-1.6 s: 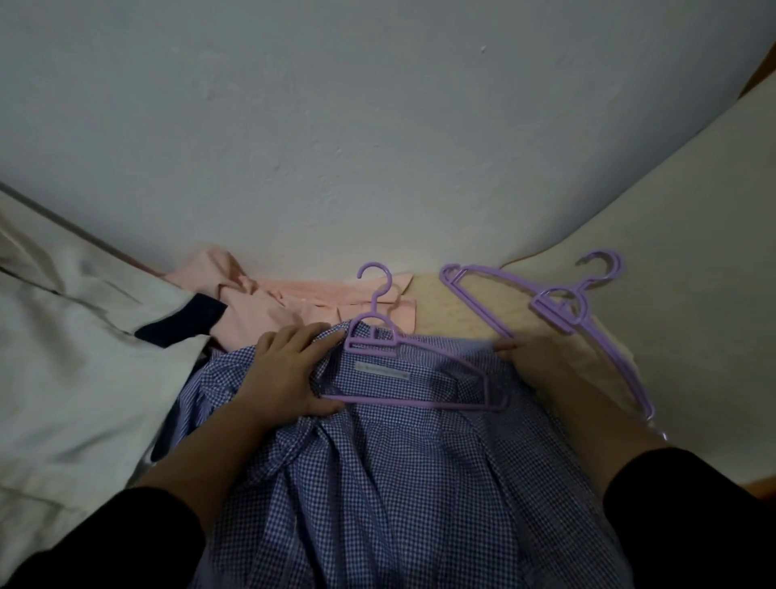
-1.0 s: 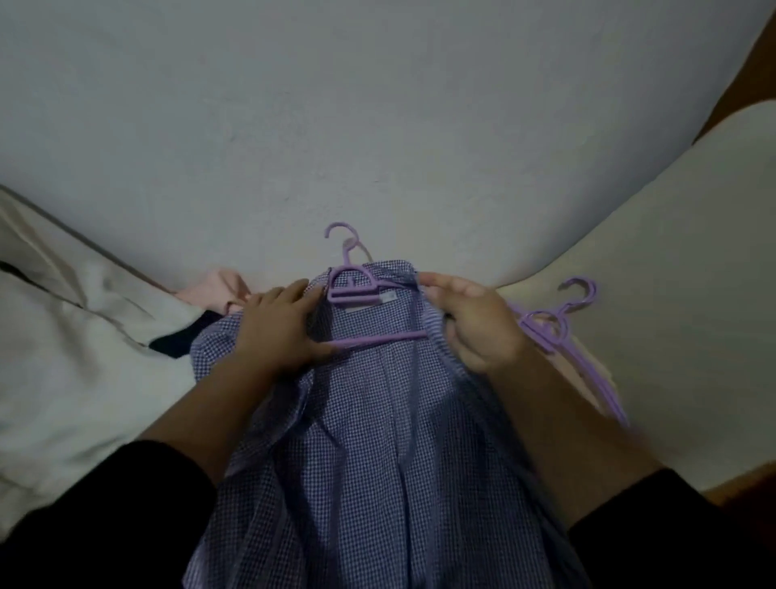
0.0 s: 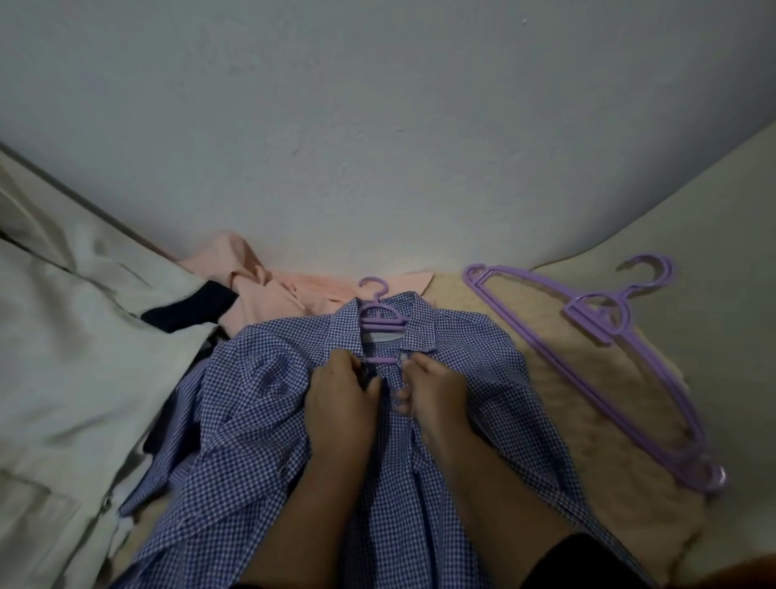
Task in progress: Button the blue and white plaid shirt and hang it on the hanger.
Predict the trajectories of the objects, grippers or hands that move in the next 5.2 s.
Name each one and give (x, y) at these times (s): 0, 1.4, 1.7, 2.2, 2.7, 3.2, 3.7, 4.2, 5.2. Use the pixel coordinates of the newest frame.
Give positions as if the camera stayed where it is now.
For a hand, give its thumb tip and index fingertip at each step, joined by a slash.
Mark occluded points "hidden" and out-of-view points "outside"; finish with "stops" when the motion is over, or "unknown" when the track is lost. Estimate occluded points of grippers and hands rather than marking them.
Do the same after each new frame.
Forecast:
blue and white plaid shirt: (390, 474) (387, 480) (388, 476) (388, 475) (387, 477) (387, 498) (389, 541) (387, 516) (380, 516)
left hand: (377, 374)/(357, 370) (378, 353)/(360, 360) (381, 374)/(358, 365) (387, 356)/(361, 357) (380, 356)/(363, 354) (345, 428)/(327, 412) (379, 512)/(366, 495) (376, 419)/(368, 413) (375, 419)/(351, 412)
right hand: (404, 362)/(412, 351) (391, 355)/(386, 350) (391, 357)/(381, 359) (387, 349)/(388, 367) (392, 350)/(397, 342) (425, 423)/(442, 417) (401, 534)/(395, 524) (393, 421)/(398, 454) (388, 415)/(381, 423)

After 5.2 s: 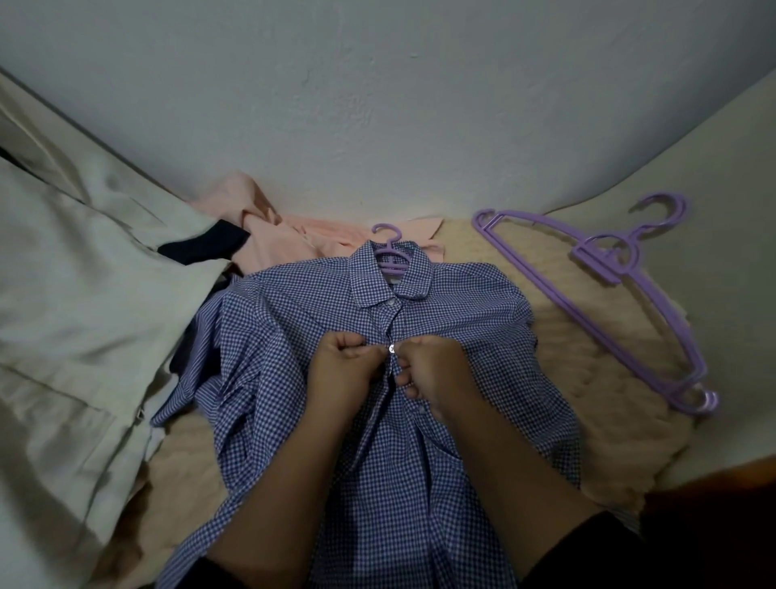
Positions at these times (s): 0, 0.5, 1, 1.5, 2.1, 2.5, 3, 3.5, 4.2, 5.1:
blue and white plaid shirt: (390, 431) (391, 427) (391, 431) (395, 437) (398, 434) (394, 430) (396, 429) (397, 428) (399, 433) (399, 446)
left hand: (386, 347)/(363, 340) (392, 351)/(370, 336) (390, 352)/(373, 341) (379, 424)/(366, 390) (409, 424)/(381, 384) (381, 407)/(364, 385) (387, 405)/(369, 389) (399, 414)/(373, 390) (387, 451)/(367, 434) (397, 492)/(377, 441)
right hand: (398, 344)/(392, 351) (404, 342)/(395, 335) (402, 346)/(393, 340) (419, 409)/(424, 389) (416, 420)/(408, 416) (405, 413)/(397, 430) (403, 405)/(393, 425) (405, 407)/(392, 419) (426, 434)/(436, 432) (442, 467)/(440, 482)

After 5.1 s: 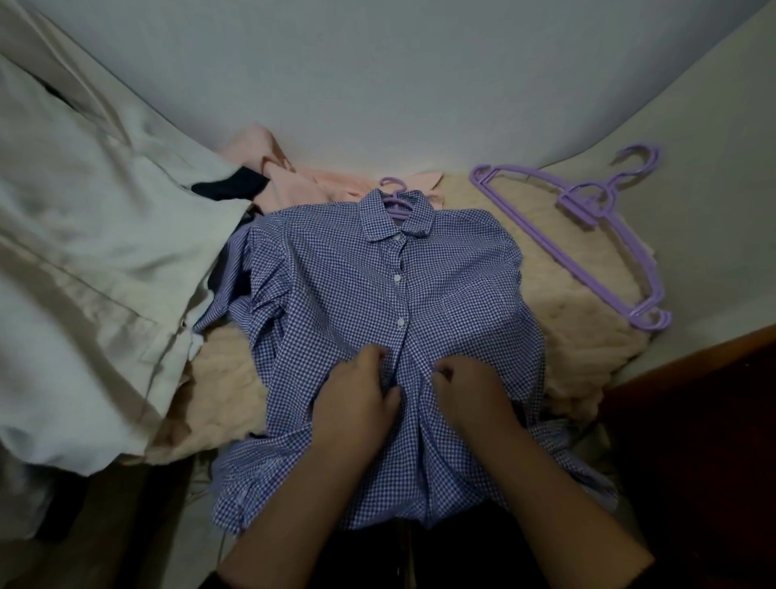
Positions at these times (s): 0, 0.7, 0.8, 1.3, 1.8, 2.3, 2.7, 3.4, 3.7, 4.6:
left hand: (398, 378)/(382, 341) (394, 373)/(373, 353) (394, 373)/(374, 352) (394, 373)/(379, 354) (402, 375)/(380, 342) (396, 375)/(366, 347) (381, 396)/(379, 400) (392, 443)/(378, 419) (415, 423)/(411, 421) (397, 420)/(400, 423)
right hand: (435, 363)/(434, 378) (416, 380)/(425, 394) (411, 376)/(415, 390) (408, 374)/(402, 381) (399, 366)/(398, 384) (405, 369)/(406, 372) (430, 380)/(435, 384) (409, 424)/(417, 416) (420, 415)/(423, 422) (415, 413)/(430, 434)

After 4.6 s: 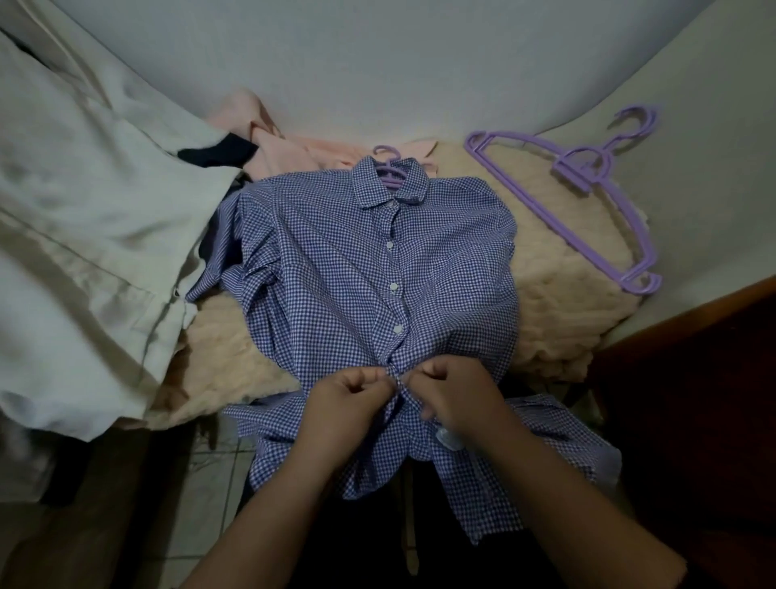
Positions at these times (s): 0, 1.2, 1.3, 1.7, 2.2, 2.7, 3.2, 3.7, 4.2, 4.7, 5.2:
blue and white plaid shirt: (395, 319) (395, 321) (396, 321) (394, 320) (391, 272) (391, 283) stops
left hand: (391, 380)/(394, 383) (404, 376)/(406, 374) (399, 372)/(402, 384) (347, 353)/(338, 321) (360, 258)/(351, 232) (369, 299)/(357, 282) (416, 341)/(406, 300) (395, 320)/(389, 291) (398, 319)/(386, 277) (405, 320)/(391, 283) (415, 325)/(405, 299)
right hand: (409, 374)/(424, 394) (412, 361)/(414, 352) (408, 363)/(413, 350) (421, 341)/(425, 344) (447, 231)/(456, 204) (426, 344)/(427, 311) (430, 307)/(413, 317) (412, 319)/(417, 338) (409, 322)/(402, 342) (416, 319)/(410, 332) (410, 307)/(401, 328)

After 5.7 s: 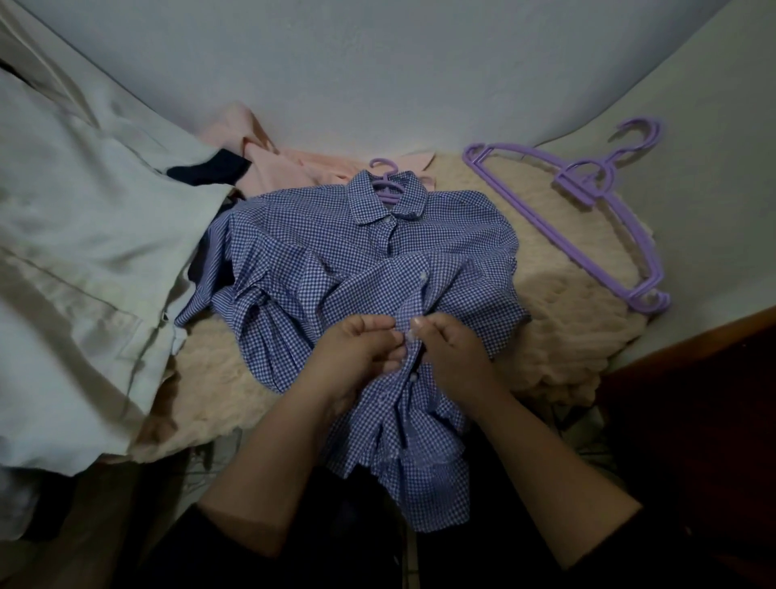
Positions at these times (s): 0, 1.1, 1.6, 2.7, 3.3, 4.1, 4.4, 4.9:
blue and white plaid shirt: (388, 304) (384, 318) (387, 317) (389, 313) (384, 294) (386, 269) (385, 200) hidden
purple plastic hanger: (387, 194) (387, 194) (387, 194) (387, 194) (388, 178) (397, 157) (397, 29) hidden
left hand: (400, 338)/(396, 326) (396, 378)/(401, 351) (407, 378)/(411, 359) (401, 360)/(405, 342) (382, 176)/(381, 168) (386, 144)/(372, 106) (396, 40)/outside unknown
right hand: (415, 315)/(412, 338) (412, 373)/(412, 392) (417, 360)/(413, 365) (417, 350)/(423, 344) (422, 189)/(421, 187) (385, 166)/(400, 122) (382, 43)/outside unknown

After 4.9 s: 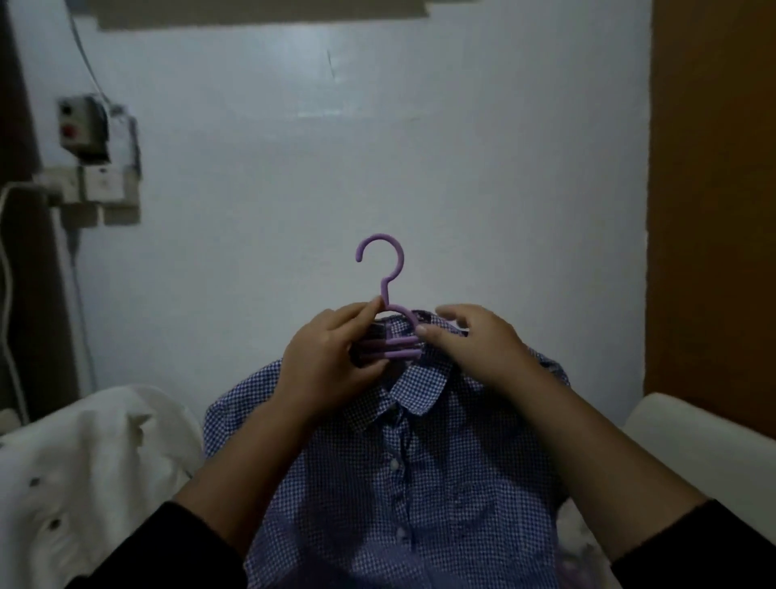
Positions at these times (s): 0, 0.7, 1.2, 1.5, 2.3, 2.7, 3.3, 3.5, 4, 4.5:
blue and white plaid shirt: (398, 486) (345, 438) (357, 440) (363, 456) (337, 464) (340, 469) (261, 458) (210, 469) (59, 473) (59, 513)
purple plastic hanger: (387, 347) (308, 256) (323, 263) (354, 281) (327, 274) (353, 274) (279, 267) (227, 285) outside outside
left hand: (389, 361)/(381, 300) (312, 275)/(294, 203) (321, 279)/(311, 210) (361, 296)/(346, 222) (224, 235)/(232, 250) (172, 216)/(183, 259) (157, 369)/(132, 245) (100, 391)/(75, 279) outside (11, 448)/outside
right hand: (414, 327)/(423, 311) (498, 263)/(494, 259) (496, 225)/(485, 245) (362, 282)/(365, 216) (339, 273)/(333, 213) (359, 284)/(360, 222) (283, 274)/(283, 212) (231, 291)/(229, 232) (95, 387)/(128, 339) (70, 444)/(96, 403)

